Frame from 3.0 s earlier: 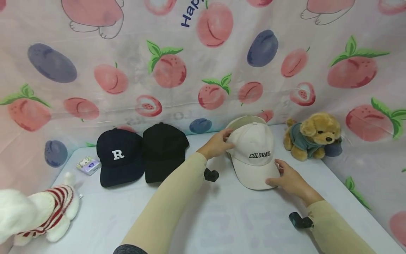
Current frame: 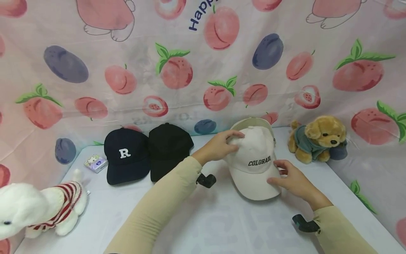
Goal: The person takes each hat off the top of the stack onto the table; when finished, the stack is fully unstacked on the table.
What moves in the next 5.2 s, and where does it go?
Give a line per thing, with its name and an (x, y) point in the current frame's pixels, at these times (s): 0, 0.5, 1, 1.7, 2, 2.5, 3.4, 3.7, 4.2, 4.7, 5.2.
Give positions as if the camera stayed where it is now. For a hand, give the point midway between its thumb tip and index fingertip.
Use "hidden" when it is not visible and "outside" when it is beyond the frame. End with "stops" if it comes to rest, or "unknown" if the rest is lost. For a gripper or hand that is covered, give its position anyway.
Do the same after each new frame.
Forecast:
white COLORADO baseball cap: (254, 162) (248, 160) (236, 159) (223, 164) (218, 166) (208, 172) (196, 180) (190, 183) (178, 189) (166, 193) (156, 195)
left hand: (243, 142) (235, 139) (221, 138) (206, 142) (201, 143) (190, 148) (178, 155) (174, 157) (167, 159) (158, 161) (147, 162)
right hand: (270, 170) (264, 168) (253, 168) (243, 174) (239, 176) (230, 182) (220, 188) (213, 190) (203, 193) (192, 196) (184, 198)

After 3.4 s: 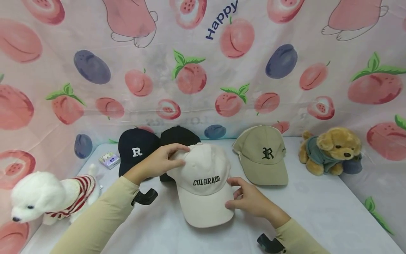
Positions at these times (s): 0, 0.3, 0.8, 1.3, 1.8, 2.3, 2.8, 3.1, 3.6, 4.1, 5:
white COLORADO baseball cap: (205, 182) (200, 184) (186, 188) (175, 192) (165, 193) (155, 194) (144, 195) (136, 197) (128, 200) (123, 201) (119, 203)
left hand: (189, 156) (185, 158) (178, 159) (169, 162) (159, 161) (146, 163) (136, 162) (131, 162) (124, 163) (121, 164) (120, 166)
right hand: (228, 192) (221, 194) (211, 196) (200, 198) (193, 199) (182, 200) (171, 203) (163, 207) (155, 211) (148, 214) (142, 219)

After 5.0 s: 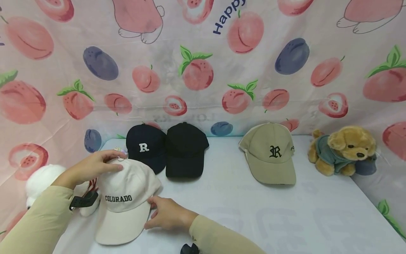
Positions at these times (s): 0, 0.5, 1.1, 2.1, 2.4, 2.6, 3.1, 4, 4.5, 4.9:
white COLORADO baseball cap: (124, 199) (126, 193) (129, 188) (133, 186) stops
left hand: (127, 161) (127, 157) (131, 153) (135, 142) (144, 140) (152, 140) (171, 142) (208, 152) (224, 151) (241, 151)
right hand: (148, 214) (148, 211) (147, 213) (155, 207) (170, 200) (181, 196) (207, 187) (249, 179) (269, 174) (281, 171)

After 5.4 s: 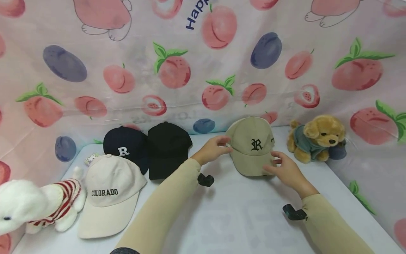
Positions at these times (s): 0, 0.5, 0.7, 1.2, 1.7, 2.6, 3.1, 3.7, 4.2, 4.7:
khaki baseball cap with gothic R: (252, 146) (253, 145) (253, 146) (253, 147) (253, 147) (254, 150) (254, 155) (254, 159) (254, 163) (256, 164)
left hand: (233, 144) (232, 142) (232, 141) (233, 140) (234, 136) (237, 137) (239, 137) (245, 138) (248, 141) (251, 143)

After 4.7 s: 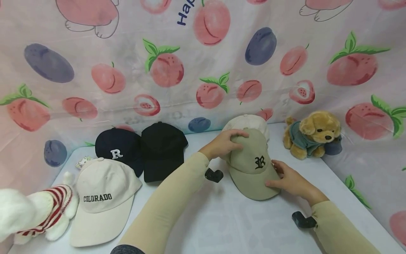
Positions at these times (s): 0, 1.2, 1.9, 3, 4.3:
khaki baseball cap with gothic R: (252, 163) (251, 168) (230, 169) (186, 178) (159, 188)
left hand: (247, 141) (245, 145) (222, 144) (178, 147) (152, 153)
right hand: (269, 170) (267, 171) (249, 173) (211, 188) (186, 199)

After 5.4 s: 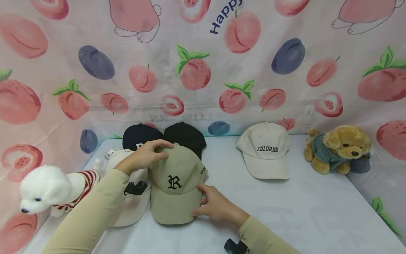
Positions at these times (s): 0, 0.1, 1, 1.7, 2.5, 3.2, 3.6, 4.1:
left hand: (173, 151) (173, 151) (172, 152) (172, 152) (175, 154) (174, 148) (184, 145) (207, 145)
right hand: (197, 198) (196, 198) (195, 197) (193, 193) (195, 189) (198, 193) (217, 193) (243, 189)

